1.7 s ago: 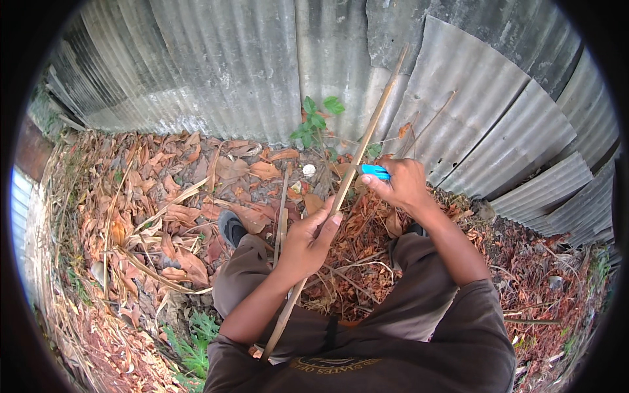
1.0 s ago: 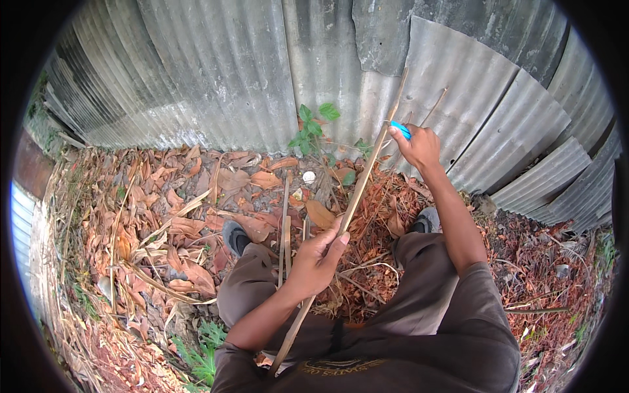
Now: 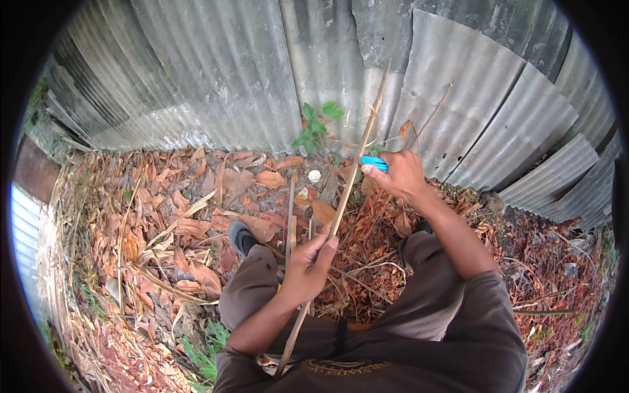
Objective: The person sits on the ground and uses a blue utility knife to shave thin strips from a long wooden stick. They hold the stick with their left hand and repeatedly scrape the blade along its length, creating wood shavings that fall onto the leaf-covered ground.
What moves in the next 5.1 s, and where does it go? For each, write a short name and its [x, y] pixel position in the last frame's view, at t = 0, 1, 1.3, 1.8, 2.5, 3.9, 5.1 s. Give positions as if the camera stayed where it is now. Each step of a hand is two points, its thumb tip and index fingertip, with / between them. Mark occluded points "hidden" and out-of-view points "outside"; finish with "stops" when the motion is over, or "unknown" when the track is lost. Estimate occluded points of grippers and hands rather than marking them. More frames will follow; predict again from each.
long wooden stick: [339, 213] [353, 214] [341, 205] [349, 203] [367, 214] [346, 207] [348, 203]
blue utility knife: [377, 164] [400, 154] [406, 152] [380, 174] [417, 131] [376, 180] [426, 147]
left hand: [336, 246]/[334, 224] [337, 258]/[341, 237] [332, 239]/[338, 219] [344, 236]/[345, 215] [357, 252]/[358, 231] [347, 242]/[342, 220] [340, 249]/[339, 226]
right hand: [366, 162]/[388, 161] [452, 135]/[460, 158] [391, 152]/[409, 161] [363, 184]/[388, 173] [401, 133]/[420, 135] [360, 192]/[378, 175] [408, 141]/[418, 154]

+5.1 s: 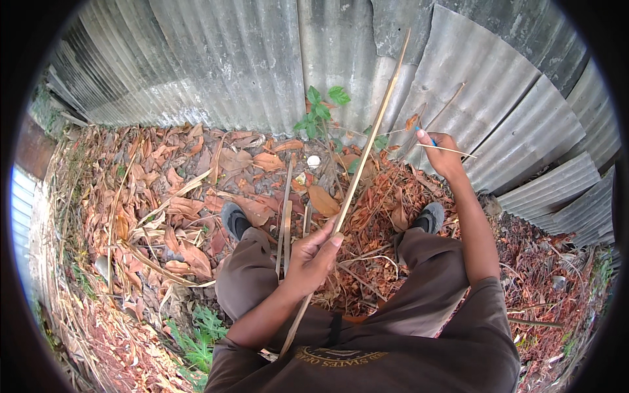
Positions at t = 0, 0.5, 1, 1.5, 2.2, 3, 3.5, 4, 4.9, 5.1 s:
long wooden stick: [350, 194] [349, 194] [343, 198] [363, 206] [346, 190] [346, 189] [363, 204] [346, 206] [352, 186] [346, 193]
blue utility knife: [432, 142] [384, 164] [378, 167] [417, 127] [421, 138] [380, 156] [421, 125] [468, 131] [382, 173] [379, 164]
left hand: [338, 240]/[338, 216] [346, 226]/[342, 205] [341, 232]/[337, 208] [352, 251]/[349, 225] [334, 236]/[336, 214] [337, 249]/[336, 213] [340, 269]/[344, 231] [328, 266]/[333, 234] [345, 237]/[341, 212] [342, 234]/[339, 211]
right hand: [416, 135]/[424, 148] [366, 173]/[387, 163] [362, 177]/[386, 169] [400, 127]/[419, 135] [406, 136]/[423, 150] [366, 157]/[392, 151] [401, 128]/[419, 133] [463, 119]/[464, 144] [363, 184]/[382, 171] [361, 176]/[386, 161]

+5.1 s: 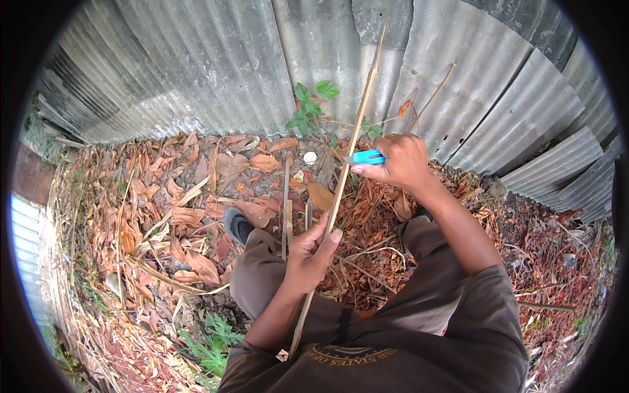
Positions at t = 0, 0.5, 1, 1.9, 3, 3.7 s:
long wooden stick: [339, 191] [331, 194] [352, 206] [362, 205] [343, 185] [331, 188]
blue utility knife: [371, 157] [366, 150] [405, 117] [407, 125] [370, 158] [366, 158]
left hand: [338, 234]/[334, 210] [331, 233]/[329, 211] [345, 249]/[344, 223] [348, 246]/[356, 228] [346, 183]/[353, 174] [330, 194]/[343, 184]
right hand: [353, 172]/[379, 153] [349, 156]/[377, 150] [386, 118]/[406, 121] [393, 126]/[392, 143] [351, 168]/[376, 155] [346, 166]/[372, 158]

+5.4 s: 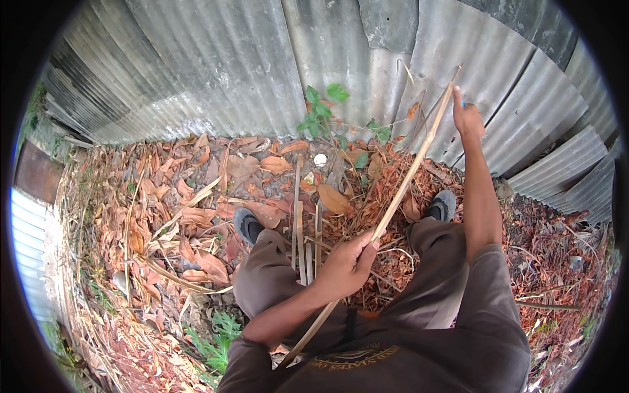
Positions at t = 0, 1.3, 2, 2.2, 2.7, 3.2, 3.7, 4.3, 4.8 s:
long wooden stick: [390, 212] [348, 196] [383, 212] [346, 211] [346, 199] [346, 206] [346, 213] [338, 227] [340, 199]
blue utility knife: [464, 105] [380, 145] [473, 125] [461, 119] [377, 169] [384, 138] [394, 134] [471, 130] [398, 169]
left hand: [375, 242]/[381, 227] [350, 205]/[347, 194] [368, 243]/[368, 223] [347, 218]/[351, 217] [347, 207]/[345, 192] [345, 215]/[342, 202] [344, 231]/[341, 216] [340, 242]/[340, 222] [347, 197]/[343, 182]
right hand: [453, 89]/[460, 115] [365, 151]/[388, 144] [464, 109]/[473, 133] [446, 106]/[459, 129] [361, 176]/[384, 173] [365, 148]/[387, 147] [377, 136]/[401, 137] [461, 103]/[468, 125] [383, 172]/[396, 169]

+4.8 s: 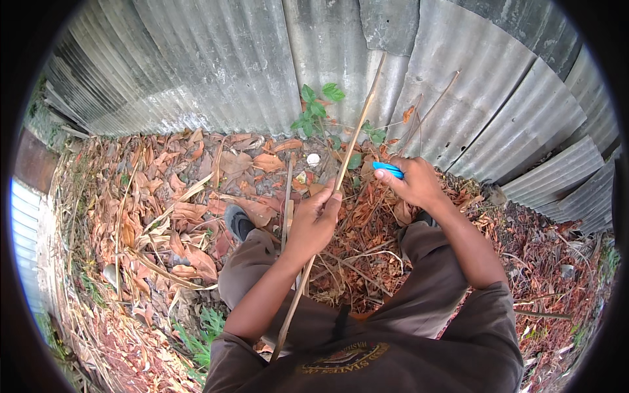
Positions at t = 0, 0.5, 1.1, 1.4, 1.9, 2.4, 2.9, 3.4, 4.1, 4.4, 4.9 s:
long wooden stick: [332, 198] [336, 191] [341, 209] [331, 208] [342, 213] [333, 204] [341, 203] [337, 209] [356, 214] [357, 216] [347, 212]
blue utility knife: [391, 171] [378, 165] [392, 143] [369, 161] [404, 124] [388, 149] [369, 179] [365, 173] [400, 131] [403, 130] [409, 132]
left hand: [339, 197]/[335, 182] [346, 195]/[339, 174] [344, 222]/[339, 196] [336, 215]/[331, 188] [345, 225]/[340, 204] [329, 204]/[344, 205] [335, 197]/[345, 216] [332, 200]/[341, 221] [346, 213]/[353, 236] [352, 209]/[359, 231] [339, 214]/[345, 236]
right hand: [377, 174]/[390, 172] [361, 170]/[384, 171] [373, 145]/[394, 152] [351, 167]/[373, 163] [390, 123]/[411, 125] [410, 122]/[416, 138] [353, 188]/[377, 181] [349, 182]/[375, 174] [383, 137]/[406, 137] [391, 129]/[412, 135] [395, 127]/[404, 137]

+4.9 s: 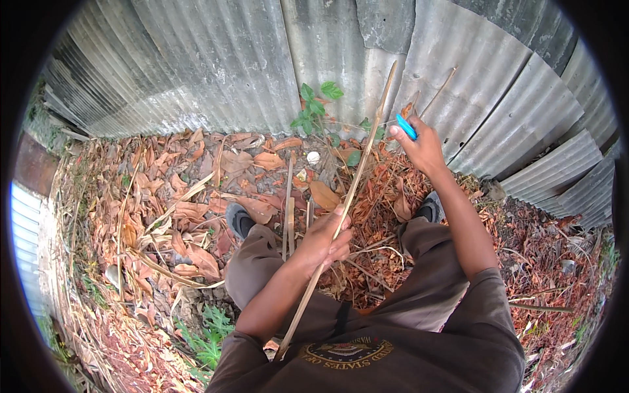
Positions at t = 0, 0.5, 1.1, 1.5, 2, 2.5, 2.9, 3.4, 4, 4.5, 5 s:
long wooden stick: [347, 206] [353, 211] [322, 203] [325, 201] [333, 207] [330, 208] [351, 212] [342, 206] [345, 204] [359, 208] [354, 205]
blue utility knife: [407, 128] [407, 128] [391, 143] [355, 186] [368, 154] [364, 156] [396, 130] [388, 142] [397, 138] [417, 123] [418, 125]
left hand: [339, 208]/[345, 229] [343, 214]/[348, 235] [317, 203]/[323, 219] [321, 202]/[331, 214] [332, 211]/[336, 227] [331, 215]/[334, 231] [349, 220]/[350, 235] [342, 219]/[345, 231] [344, 219]/[349, 231] [355, 228]/[358, 236] [351, 219]/[349, 236]
right hand: [393, 123]/[402, 133] [397, 110]/[396, 122] [377, 151]/[394, 146] [340, 195]/[368, 193] [348, 163]/[374, 160] [349, 159]/[371, 157] [381, 135]/[403, 130] [385, 115]/[399, 151] [379, 130]/[380, 118] [411, 103]/[406, 112] [407, 113]/[409, 125]

